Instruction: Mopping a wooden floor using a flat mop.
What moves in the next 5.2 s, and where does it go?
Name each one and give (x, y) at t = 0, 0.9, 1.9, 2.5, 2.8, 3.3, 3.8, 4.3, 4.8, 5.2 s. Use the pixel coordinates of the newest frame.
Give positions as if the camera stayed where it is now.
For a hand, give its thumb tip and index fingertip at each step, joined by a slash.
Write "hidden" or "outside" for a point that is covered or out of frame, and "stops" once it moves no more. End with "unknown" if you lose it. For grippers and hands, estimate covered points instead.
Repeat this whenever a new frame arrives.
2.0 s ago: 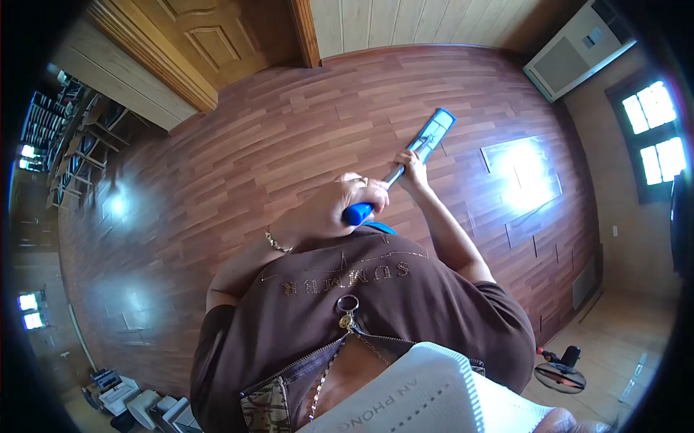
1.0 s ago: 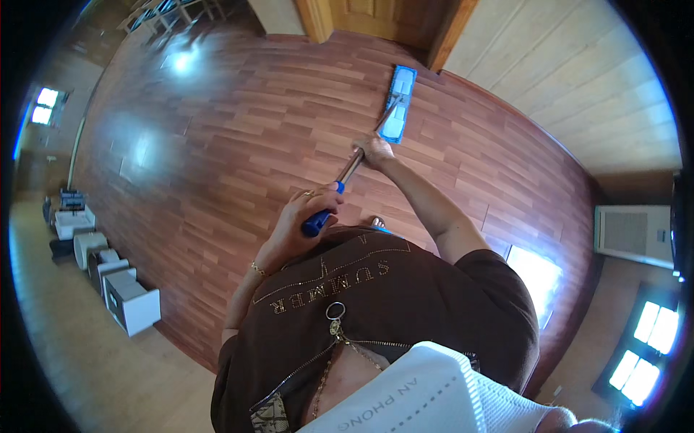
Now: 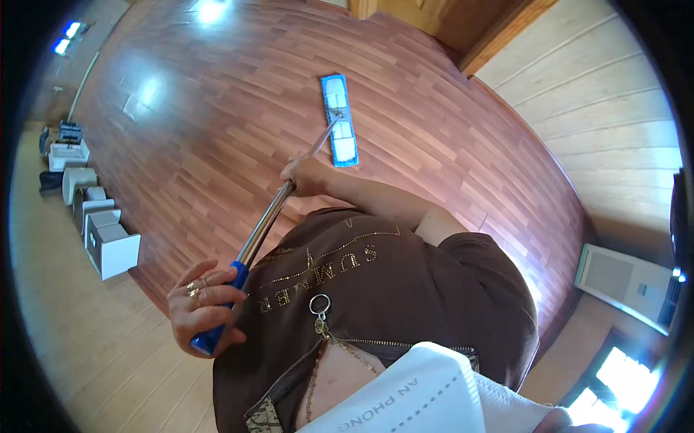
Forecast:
blue flat mop with metal handle: (287, 188) (380, 171) (354, 178) (318, 127) (347, 85) (389, 86) (386, 106) (323, 115) (289, 67) (264, 52)
left hand: (249, 334)/(227, 313) (280, 197)/(279, 180) (409, 283)/(391, 278) (337, 202)/(321, 198) (352, 137)/(346, 131) (370, 125)/(370, 117) (348, 116)/(344, 110) (258, 132)/(254, 129) (242, 91)/(241, 87) (241, 76)/(236, 74)
right hand: (287, 192)/(294, 185) (384, 176)/(389, 177) (334, 189)/(336, 181) (309, 131)/(309, 130) (338, 86)/(339, 82) (390, 81)/(391, 81) (391, 114)/(393, 110) (339, 119)/(346, 116) (312, 71)/(312, 69) (282, 57)/(283, 55)

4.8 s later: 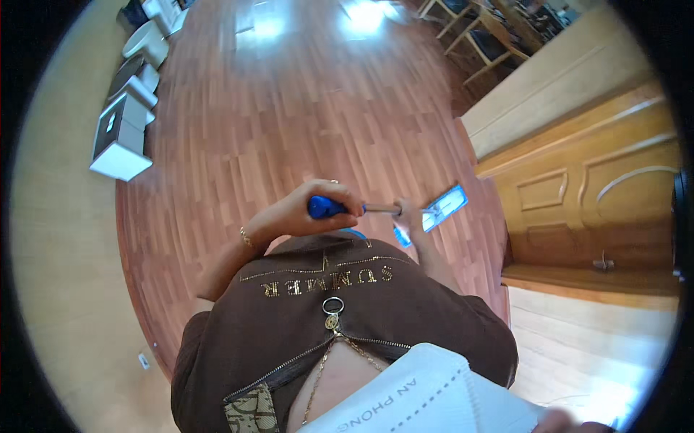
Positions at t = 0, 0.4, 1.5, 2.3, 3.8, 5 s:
blue flat mop with metal handle: (393, 209) (379, 161) (215, 277) (363, 159) (357, 122) (293, 56)
left hand: (354, 225)/(356, 217) (357, 191)/(354, 181) (197, 380)/(186, 368) (335, 185)/(332, 177) (308, 72)/(312, 69) (313, 42)/(305, 37)
right hand: (393, 212)/(394, 210) (376, 168)/(379, 167) (230, 274)/(230, 273) (356, 169)/(358, 167) (358, 157)/(361, 158) (286, 80)/(286, 77)

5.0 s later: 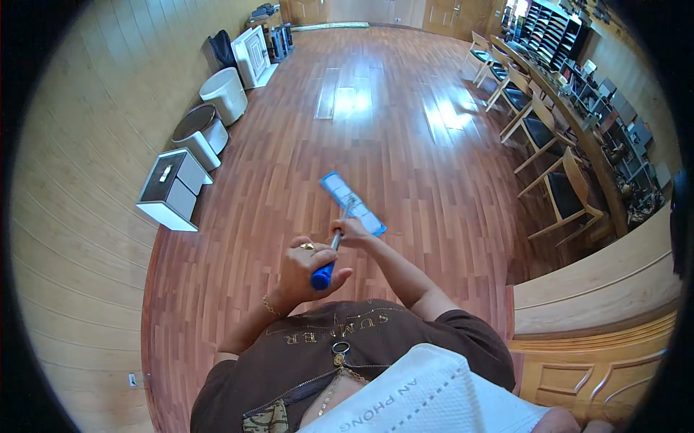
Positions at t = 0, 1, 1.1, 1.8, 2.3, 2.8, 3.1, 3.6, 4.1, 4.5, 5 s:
blue flat mop with metal handle: (337, 236) (268, 275) (272, 273) (302, 225) (332, 192) (289, 176) (283, 255) (300, 303) (324, 227) (341, 186) (306, 167)
left hand: (347, 272)/(337, 260) (205, 303)/(204, 294) (208, 293)/(207, 285) (242, 172)/(250, 167) (291, 99)/(298, 96) (218, 107)/(255, 103) (244, 261)/(287, 265) (322, 349)/(327, 340) (353, 275)/(350, 262) (362, 208)/(361, 209) (319, 184)/(322, 185)
right hand: (334, 240)/(335, 234) (280, 284)/(284, 279) (287, 282)/(289, 277) (313, 249)/(320, 255) (343, 234)/(346, 240) (337, 246)/(348, 239) outside (117, 267)/(127, 311) (211, 194)/(233, 209) (291, 176)/(298, 169) (258, 175)/(265, 176)

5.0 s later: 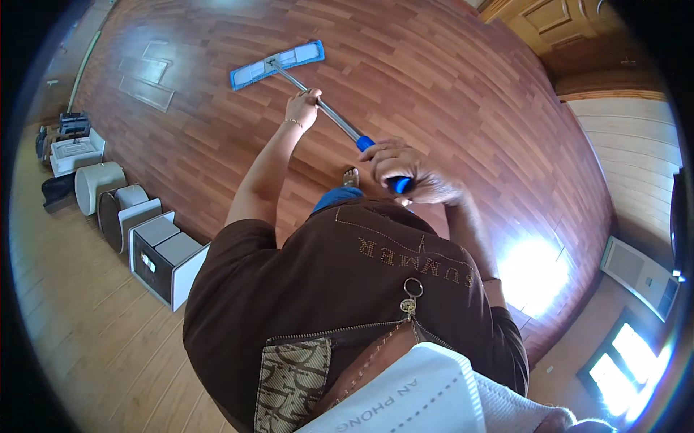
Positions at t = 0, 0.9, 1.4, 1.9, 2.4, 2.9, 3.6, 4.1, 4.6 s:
blue flat mop with metal handle: (322, 105) (441, 242) (465, 330) (437, 338) (358, 248) (262, 217) (235, 278) (297, 298) (383, 333)
left hand: (314, 100)/(316, 97) (423, 217)/(422, 208) (452, 307)/(454, 303) (432, 318)/(433, 314) (373, 210)/(367, 211) (278, 185)/(277, 184) (246, 245)/(240, 251) (309, 256)/(299, 259) (390, 288)/(383, 287)
right hand: (381, 202)/(390, 190) (471, 380)/(483, 368) outside outside (394, 390)/(407, 375) (299, 315)/(298, 309) (285, 334)/(283, 334) (356, 382)/(355, 382) (395, 418)/(402, 415)

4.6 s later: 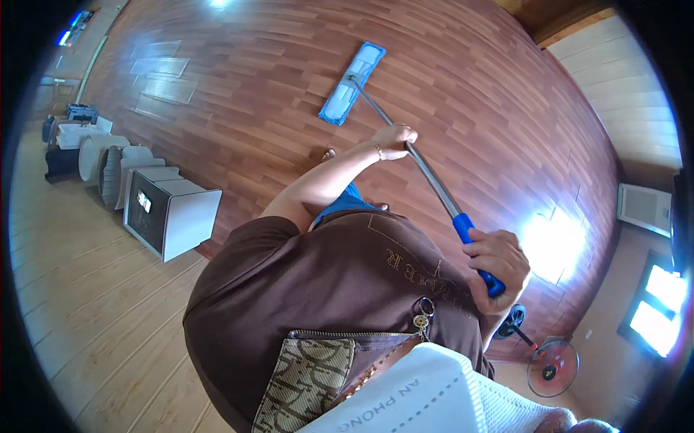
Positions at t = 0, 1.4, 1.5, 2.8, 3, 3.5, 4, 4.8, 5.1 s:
blue flat mop with metal handle: (411, 148) (263, 295) (257, 308) (373, 295) (369, 358) (336, 323) (383, 300) (483, 329) (465, 354)
left hand: (412, 146)/(405, 143) (296, 253)/(289, 258) (284, 269)/(279, 275) (376, 237)/(375, 231) (333, 299)/(330, 272) outside outside/(355, 431) (476, 387)/(478, 380) (465, 390)/(464, 386)
right hand: (465, 271)/(476, 260) (360, 425)/(336, 394) (330, 404)/(312, 373) (393, 413)/(386, 412) (372, 367)/(355, 370) (325, 273)/(329, 260) (356, 259)/(358, 254) (461, 294)/(464, 294) (452, 321)/(450, 323)

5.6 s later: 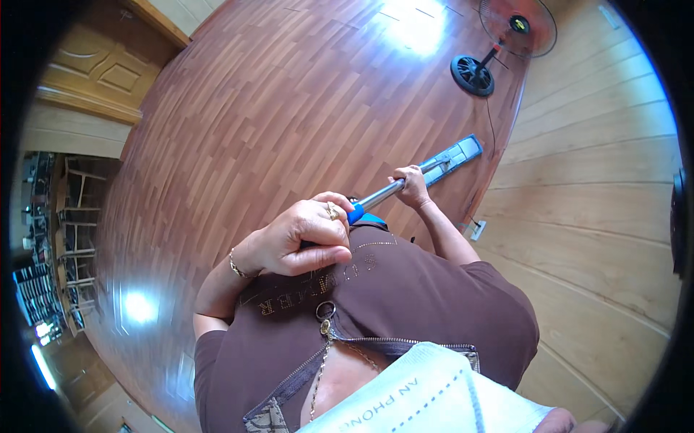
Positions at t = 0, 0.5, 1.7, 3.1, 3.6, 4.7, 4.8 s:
blue flat mop with metal handle: (398, 184) (311, 132) (201, 234) (271, 70) (269, 25) (154, 82) (144, 84)
left hand: (350, 259)/(337, 260) (271, 194)/(272, 211) (227, 352)/(207, 336) (189, 77)/(190, 76) (212, 28)/(211, 27) (171, 39)/(160, 43) (177, 49)/(166, 60)
right hand: (389, 180)/(397, 183) (327, 146)/(325, 140) (228, 247)/(228, 242) (305, 86)/(314, 87) (294, 48)/(298, 42) (180, 84)/(169, 84) (159, 34)/(162, 48)

